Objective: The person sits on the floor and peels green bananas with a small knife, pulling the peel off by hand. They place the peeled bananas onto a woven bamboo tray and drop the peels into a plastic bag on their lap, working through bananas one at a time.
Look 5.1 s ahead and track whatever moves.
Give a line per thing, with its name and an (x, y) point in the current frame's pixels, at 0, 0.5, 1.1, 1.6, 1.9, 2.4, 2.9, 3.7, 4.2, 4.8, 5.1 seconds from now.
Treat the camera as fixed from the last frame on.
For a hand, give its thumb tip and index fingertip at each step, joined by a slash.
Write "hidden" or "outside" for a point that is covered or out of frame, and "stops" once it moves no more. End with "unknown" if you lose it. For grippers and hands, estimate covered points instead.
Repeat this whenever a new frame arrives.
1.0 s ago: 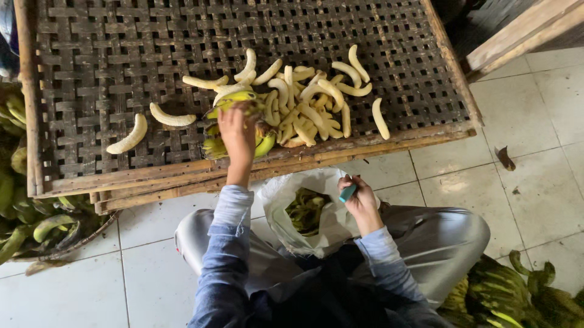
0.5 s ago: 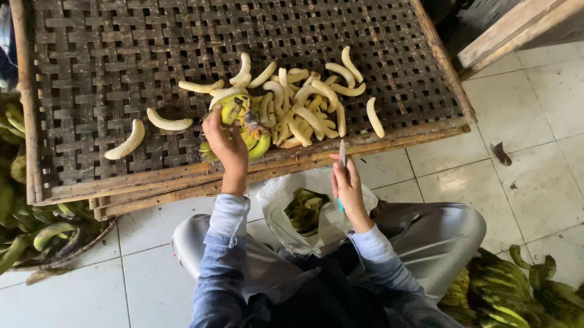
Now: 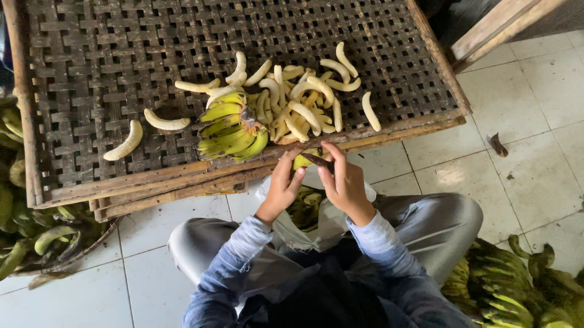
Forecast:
small knife with teal handle: (319, 162) (320, 164) (334, 199) (321, 170) (320, 173) (325, 164) (355, 157) (312, 195) (319, 191) (305, 196) (311, 191)
banana: (306, 159) (304, 168) (266, 162) (297, 151) (296, 154) (303, 154) (303, 146) (358, 79) stops
banana: hidden hidden hidden hidden hidden hidden hidden (239, 146) (260, 165) (284, 178) (292, 178)
banana peel: hidden hidden hidden hidden hidden hidden (332, 152) (302, 200) (304, 204) hidden hidden
left hand: (304, 168)/(299, 150) (305, 174)/(297, 157) (275, 163)/(264, 145) (295, 156)/(301, 150) (292, 155)/(301, 150) (284, 149)/(298, 143) (297, 150)/(302, 142) (253, 143)/(240, 128) (251, 134)/(261, 135) (251, 163)/(268, 161) (260, 164)/(280, 163)
right hand: (321, 165)/(325, 141) (320, 169)/(323, 159) (331, 182)/(327, 197) (309, 164)/(315, 158) (310, 162)/(313, 159) (316, 156)/(318, 158) (348, 148)/(344, 161) (306, 199)/(311, 195) (310, 194)/(313, 184) (303, 200)/(310, 180) (309, 193)/(315, 176)

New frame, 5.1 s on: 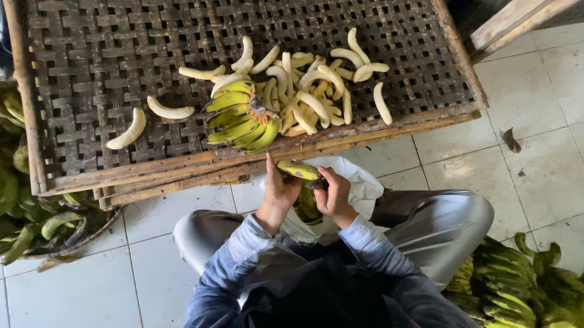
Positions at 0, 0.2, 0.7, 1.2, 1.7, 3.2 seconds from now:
small knife with teal handle: (317, 184) (316, 181) (358, 140) (383, 156) (324, 156) (344, 137)
banana: (297, 170) (298, 169) (306, 165) (301, 147) (309, 134) (312, 138)
left hand: (265, 154)/(286, 154) (267, 152)/(290, 153) (310, 158)/(316, 159) (300, 141)/(306, 134) (305, 145)/(308, 132) (311, 148)/(313, 134)
right hand: (315, 186)/(322, 169) (312, 183)/(319, 166) (356, 148)/(360, 137) (379, 162)/(377, 149) (315, 147)/(319, 142) (329, 127)/(327, 128)

